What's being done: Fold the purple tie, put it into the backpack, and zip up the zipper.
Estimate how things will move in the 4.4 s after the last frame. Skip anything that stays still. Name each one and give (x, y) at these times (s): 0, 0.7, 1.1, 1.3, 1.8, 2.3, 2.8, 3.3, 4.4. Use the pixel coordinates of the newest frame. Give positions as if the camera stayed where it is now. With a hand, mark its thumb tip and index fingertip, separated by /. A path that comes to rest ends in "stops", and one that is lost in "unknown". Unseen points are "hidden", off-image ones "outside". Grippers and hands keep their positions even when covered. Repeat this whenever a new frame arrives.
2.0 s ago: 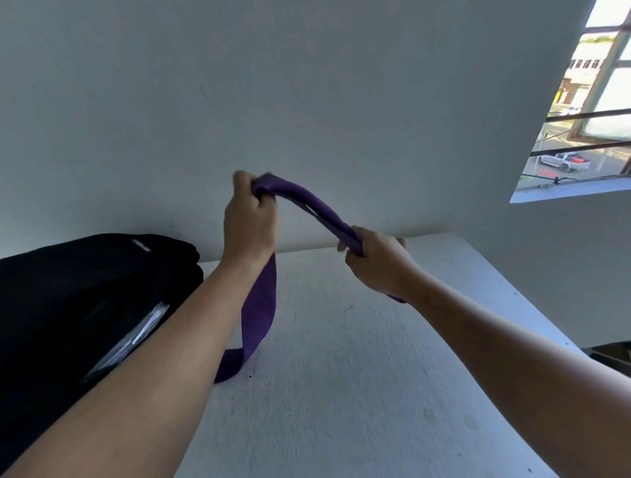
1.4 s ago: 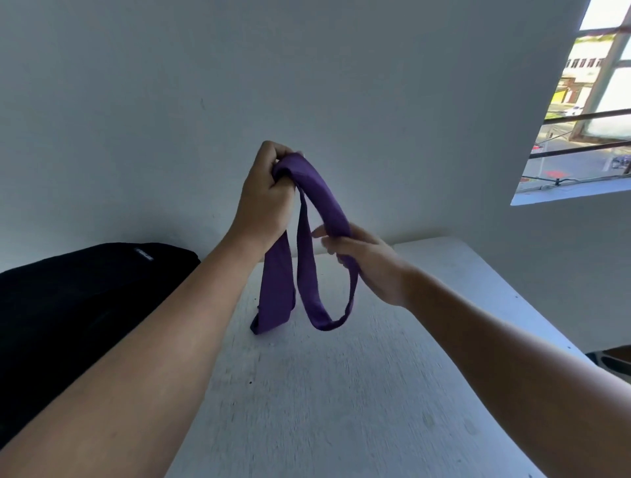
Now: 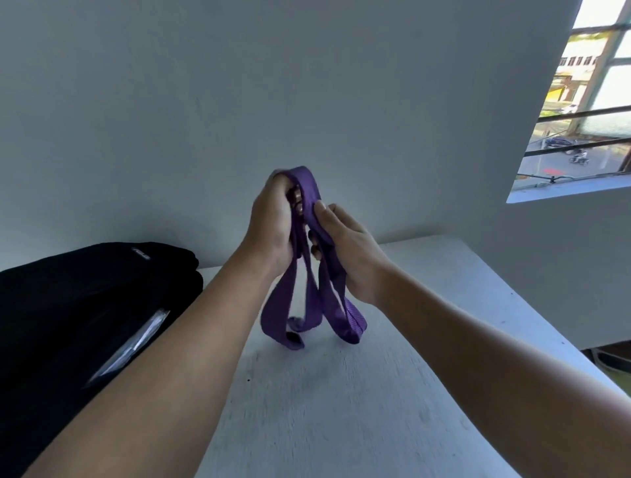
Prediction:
purple tie: (308, 251) (298, 275) (308, 280) (307, 273) (313, 242) (336, 283) (342, 261) (302, 291) (114, 322)
black backpack: (84, 320) (84, 320) (84, 320) (84, 320) (84, 320) (84, 320) (84, 320) (84, 320) (8, 371)
left hand: (298, 184)/(300, 197) (306, 199)/(319, 201) (336, 254)/(331, 233) (315, 255)/(316, 251) (316, 194)/(309, 205) (375, 197)/(367, 212) (364, 278)/(353, 255) (314, 257)/(296, 273) (58, 295)/(41, 310)
right hand: (316, 204)/(316, 225) (315, 220)/(306, 191) (334, 199)/(329, 189) (348, 191)/(345, 181) (338, 248)/(333, 243) (354, 254)/(365, 227) (363, 241)/(364, 221) (332, 262)/(327, 294) (118, 326)/(113, 311)

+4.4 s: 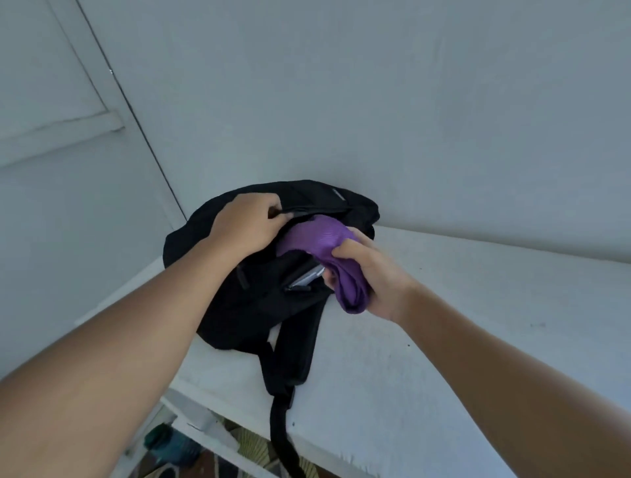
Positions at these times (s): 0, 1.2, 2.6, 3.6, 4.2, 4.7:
purple tie: (326, 248) (265, 252) hidden hidden hidden hidden
black backpack: (268, 258) (277, 237) (277, 244) (286, 247) (285, 253) (267, 262)
left hand: (291, 213)/(278, 221) (284, 213)/(281, 219) (239, 280)/(231, 289) (264, 279)/(252, 283) (272, 302)/(270, 292) (224, 322)/(226, 302)
right hand: (330, 252)/(326, 239) (275, 229)/(281, 226) (291, 267)/(298, 276) (293, 297)/(295, 291) (364, 256)/(364, 263) (290, 324)/(307, 330)

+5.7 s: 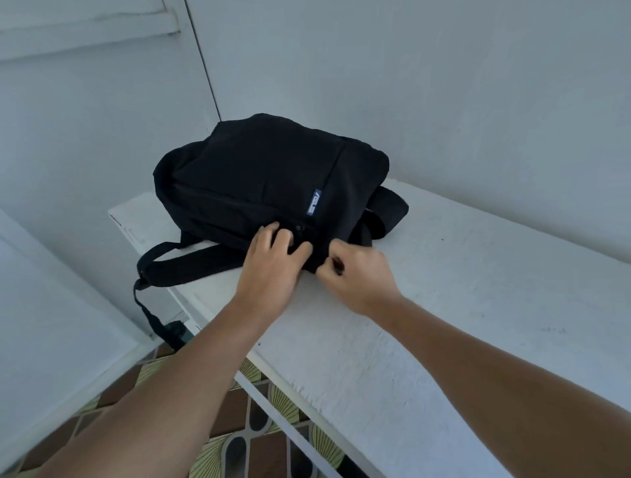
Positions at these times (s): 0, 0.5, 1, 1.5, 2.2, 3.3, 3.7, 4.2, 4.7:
black backpack: (273, 189) (260, 205) (257, 208) (260, 209) (246, 226) (247, 223) (253, 229) (263, 229) (344, 250)
left hand: (284, 265)/(294, 252) (221, 291)/(226, 275) (311, 286)/(294, 263) (327, 261)/(309, 239) (257, 293)/(255, 293) (323, 272)/(309, 276) (219, 218)/(215, 219) (209, 244)/(205, 270) (373, 289)/(353, 317)
right hand: (330, 262)/(346, 267) (350, 237)/(358, 243) (316, 262)/(330, 269) (353, 241)/(358, 250) (349, 244)/(358, 253) (331, 161)/(330, 169) (324, 178)/(332, 193) (343, 202)/(344, 210) (431, 204)/(431, 209)

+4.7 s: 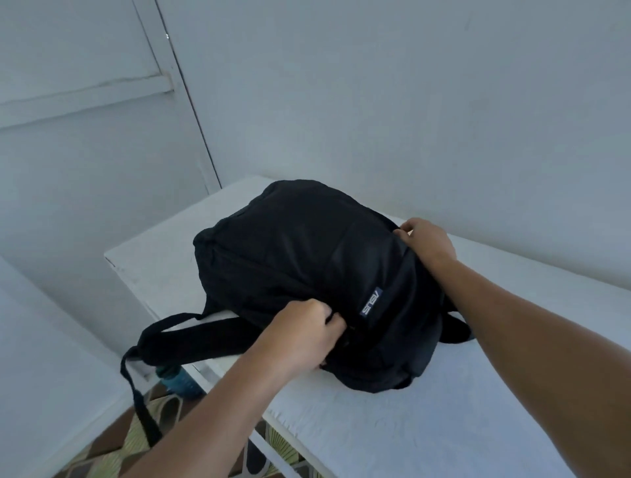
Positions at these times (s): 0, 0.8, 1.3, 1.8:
black backpack: (317, 278) (309, 276) (301, 278) (303, 183)
left hand: (339, 313)/(322, 341) (342, 189)/(342, 190) (343, 210)/(337, 216) (267, 76)/(267, 78)
right hand: (397, 231)/(398, 236) (400, 210)/(398, 215) (366, 318)/(378, 370) (429, 163)/(459, 138)

